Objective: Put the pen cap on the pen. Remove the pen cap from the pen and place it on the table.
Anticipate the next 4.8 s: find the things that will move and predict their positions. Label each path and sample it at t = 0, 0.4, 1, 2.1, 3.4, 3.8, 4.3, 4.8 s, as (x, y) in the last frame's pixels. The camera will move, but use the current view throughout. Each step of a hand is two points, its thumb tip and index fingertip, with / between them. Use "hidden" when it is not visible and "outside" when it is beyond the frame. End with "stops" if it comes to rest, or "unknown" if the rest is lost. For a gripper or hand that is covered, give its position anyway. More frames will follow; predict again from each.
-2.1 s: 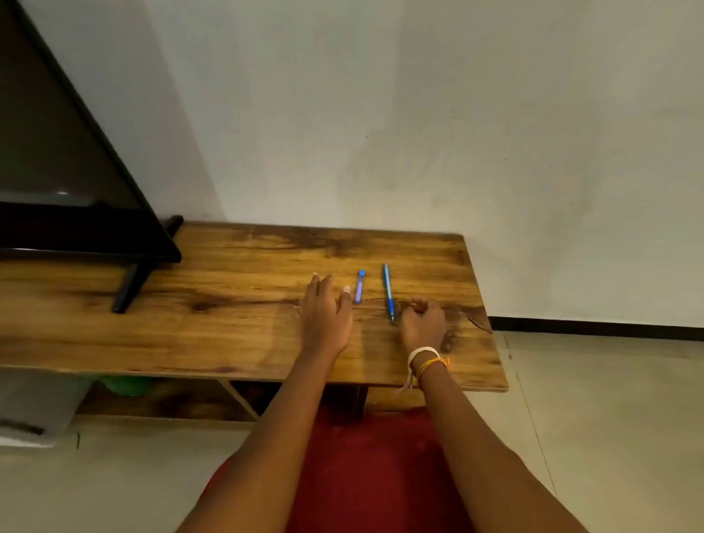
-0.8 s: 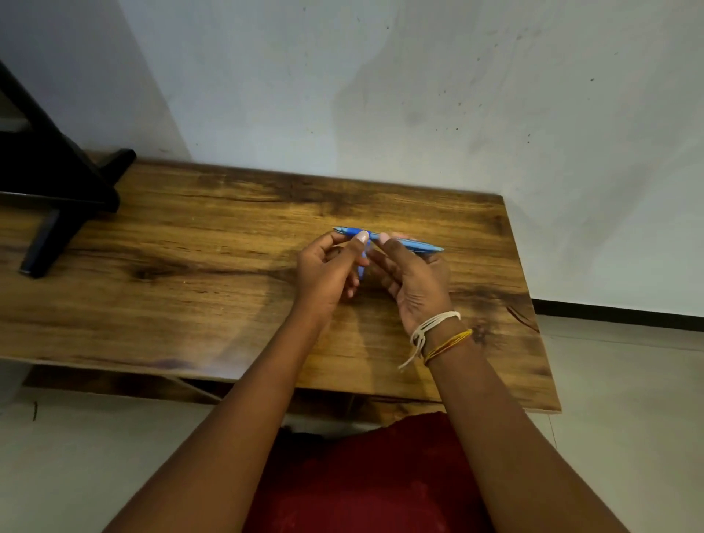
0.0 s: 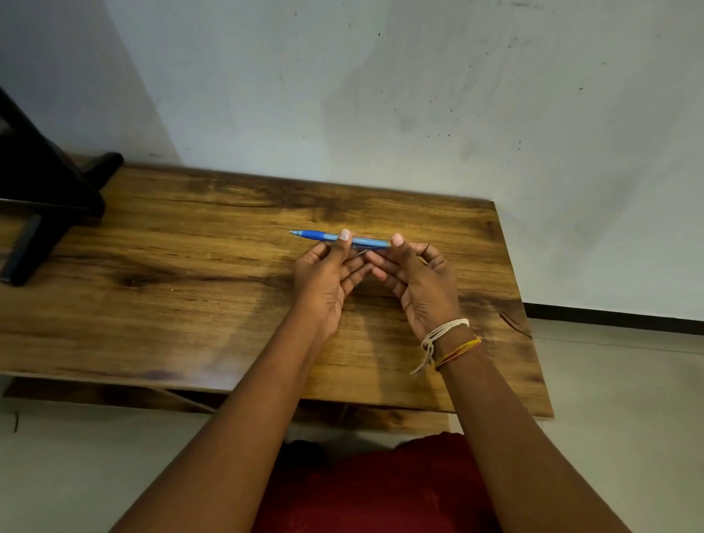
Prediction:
blue mechanical pencil: (343, 240) (334, 230) (337, 233) (343, 235) (344, 238) (385, 220) (408, 239) (405, 240)
translucent purple lead case: (365, 276) (365, 276) (365, 276) (365, 276) (365, 276) (365, 276) (373, 260) (397, 256)
small blue lead case cap: (367, 245) (367, 245) (367, 245) (367, 245) (367, 245) (367, 245) (369, 244) (406, 244)
tiny white pencil eraser: hidden (384, 239) (386, 242) (389, 247) (466, 267) stops
left hand: (350, 233)/(355, 236) (346, 224)/(352, 229) (350, 225)/(354, 231) (356, 229)/(361, 234) (355, 231)/(360, 235) (351, 234)/(354, 236) (374, 266)/(359, 266) (377, 263)/(373, 261)
right hand: (392, 239)/(396, 245) (452, 260)/(453, 255) (451, 259)/(462, 252) (444, 245)/(443, 240) (380, 258)/(384, 240) (406, 248)/(410, 239) (418, 260)/(427, 254) (403, 249)/(402, 244)

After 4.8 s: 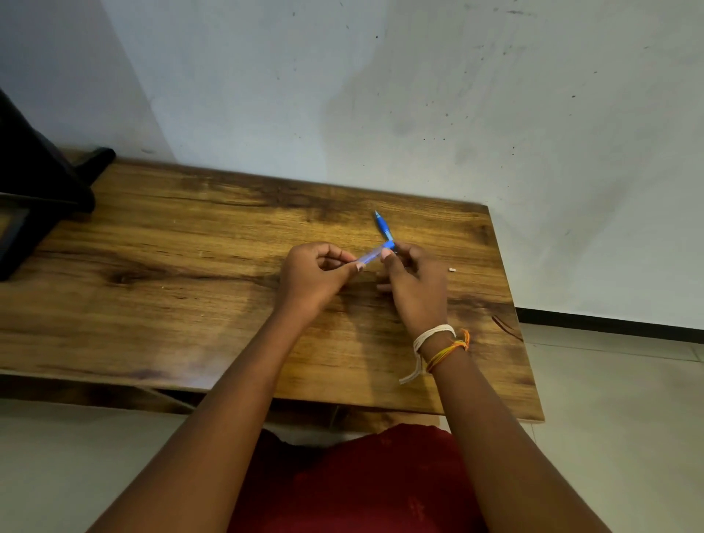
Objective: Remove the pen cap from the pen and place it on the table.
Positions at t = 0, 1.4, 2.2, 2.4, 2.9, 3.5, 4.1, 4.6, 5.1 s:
translucent purple lead case: (371, 257) (323, 252) (373, 260) (375, 261) (353, 257) (345, 251) (316, 240) (337, 272) hidden
small blue lead case cap: (388, 246) hidden (456, 300) stops
left hand: (359, 265)/(356, 263) (325, 242)/(335, 243) (361, 249)/(367, 251) (361, 248)/(367, 251) (344, 244)/(350, 254) (344, 235)/(351, 233) (310, 225)/(315, 230) (340, 254)/(330, 268) (392, 254)/(388, 262)
right hand: (386, 252)/(385, 247) (369, 249)/(359, 253) (464, 283)/(462, 291) (460, 267)/(451, 275) (370, 268)/(358, 267) (358, 267)/(348, 265) (354, 279)/(352, 265) (407, 267)/(408, 259) (442, 265)/(444, 257)

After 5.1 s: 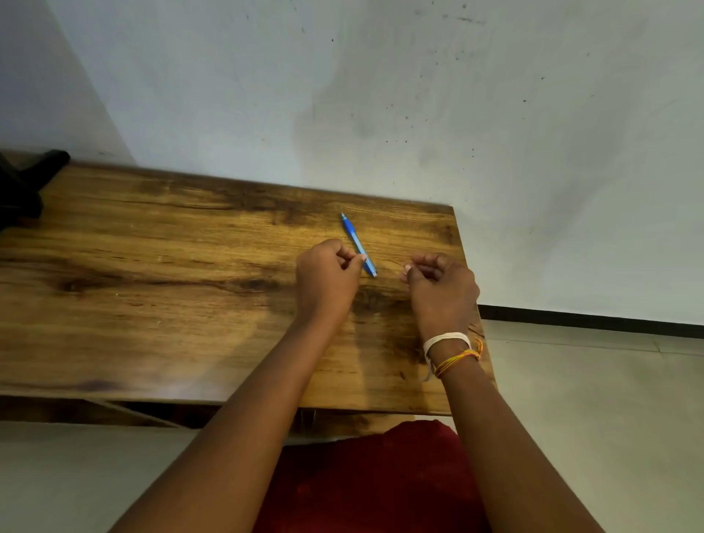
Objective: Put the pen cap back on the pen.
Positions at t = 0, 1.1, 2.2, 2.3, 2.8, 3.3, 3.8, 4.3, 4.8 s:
blue mechanical pencil: (359, 245) (347, 213) (271, 228) (273, 226) (303, 235) (313, 231) (353, 231) (376, 257) (385, 265)
left hand: (362, 253)/(358, 261) (351, 223)/(355, 233) (290, 230)/(299, 237) (294, 230)/(300, 237) (302, 229)/(311, 240) (305, 217)/(317, 230) (341, 227)/(345, 220) (391, 246)/(393, 221) (401, 252)/(397, 230)
right hand: (411, 263)/(413, 255) (405, 258)/(402, 248) (314, 244)/(315, 234) (314, 243)/(315, 230) (299, 241)/(330, 192) (311, 235)/(308, 214) (362, 208)/(371, 195) (460, 222)/(463, 216) (431, 263)/(427, 253)

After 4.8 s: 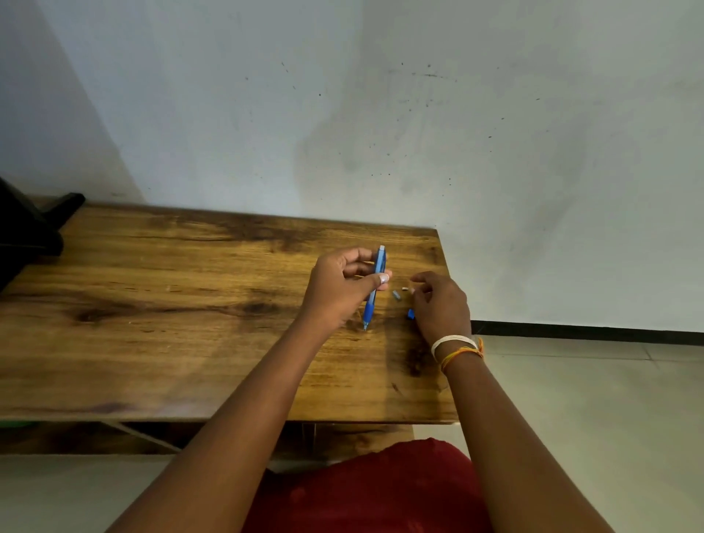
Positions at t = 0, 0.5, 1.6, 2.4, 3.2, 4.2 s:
blue mechanical pencil: (374, 288) (368, 287) (369, 284) (372, 280) (372, 284) (360, 282)
tiny white pencil eraser: (405, 289) hidden (386, 247) (388, 257) (390, 249) (370, 242)
left hand: (386, 276)/(382, 257) (380, 276)/(376, 258) (382, 277)/(380, 258) (378, 283)/(379, 259) (384, 277)/(384, 254) (371, 270)/(367, 253)
right hand: (417, 284)/(413, 276) (402, 265)/(403, 265) (394, 246)/(389, 241) (393, 251)/(387, 253) (390, 249)/(392, 239) (383, 241)/(377, 229)

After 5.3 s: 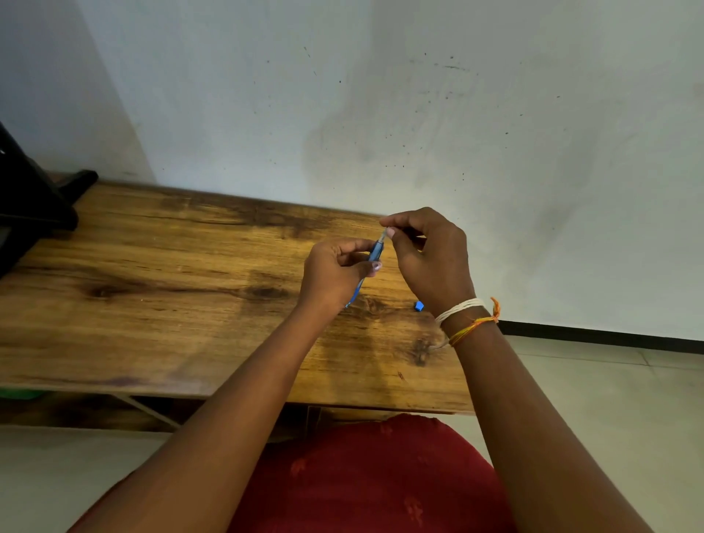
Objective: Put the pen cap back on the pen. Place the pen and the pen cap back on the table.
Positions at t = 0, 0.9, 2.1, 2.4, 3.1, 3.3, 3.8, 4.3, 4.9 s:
blue mechanical pencil: (364, 274) (371, 271) (421, 249) (420, 245) (415, 244) (416, 246) (425, 246) stops
translucent pencil end cap: (383, 235) (384, 232) (445, 215) (455, 211) (445, 210) (447, 212) (459, 212) stops
left hand: (377, 265)/(375, 244) (382, 258)/(380, 241) (355, 265)/(369, 279) (349, 266)/(376, 286) (343, 263)/(374, 285) (345, 263)/(375, 284) (352, 263)/(382, 284) (351, 264)/(381, 283) (346, 264)/(378, 281)
right hand: (396, 229)/(385, 219) (404, 235)/(387, 225) (451, 197)/(431, 237) (458, 198)/(438, 236) (453, 193)/(430, 233) (452, 195)/(433, 233) (461, 199)/(443, 234) stops

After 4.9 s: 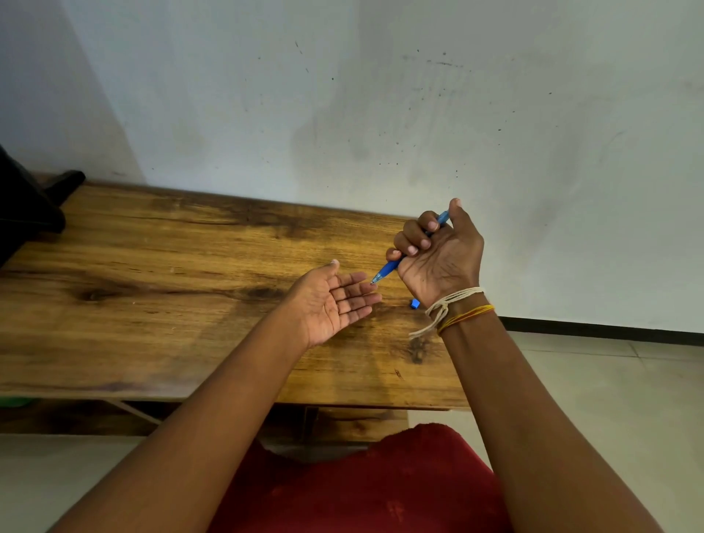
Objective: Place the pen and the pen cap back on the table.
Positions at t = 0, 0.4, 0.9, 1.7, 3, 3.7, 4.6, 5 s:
blue mechanical pencil: (410, 247) (409, 246) (408, 245) (410, 248) (408, 259) (377, 249) (345, 274) (345, 274)
translucent purple lead case: hidden hidden hidden hidden hidden (321, 294) (331, 278) (350, 273)
translucent pencil end cap: (445, 215) (447, 215) (445, 213) (448, 220) (439, 246) hidden (359, 304) (359, 304)
left hand: (336, 263)/(369, 280) (336, 262)/(368, 279) (335, 261)/(367, 278) (334, 262)/(365, 279) (333, 262)/(366, 276) (322, 277)/(310, 293) (339, 276)/(334, 262) (354, 266)/(352, 264)
right hand: (453, 201)/(433, 232) (453, 201)/(431, 233) (451, 201)/(430, 232) (451, 213)/(433, 237) (439, 230)/(434, 236) (386, 258)/(383, 250) (413, 282)/(410, 282) (406, 300)/(409, 300)

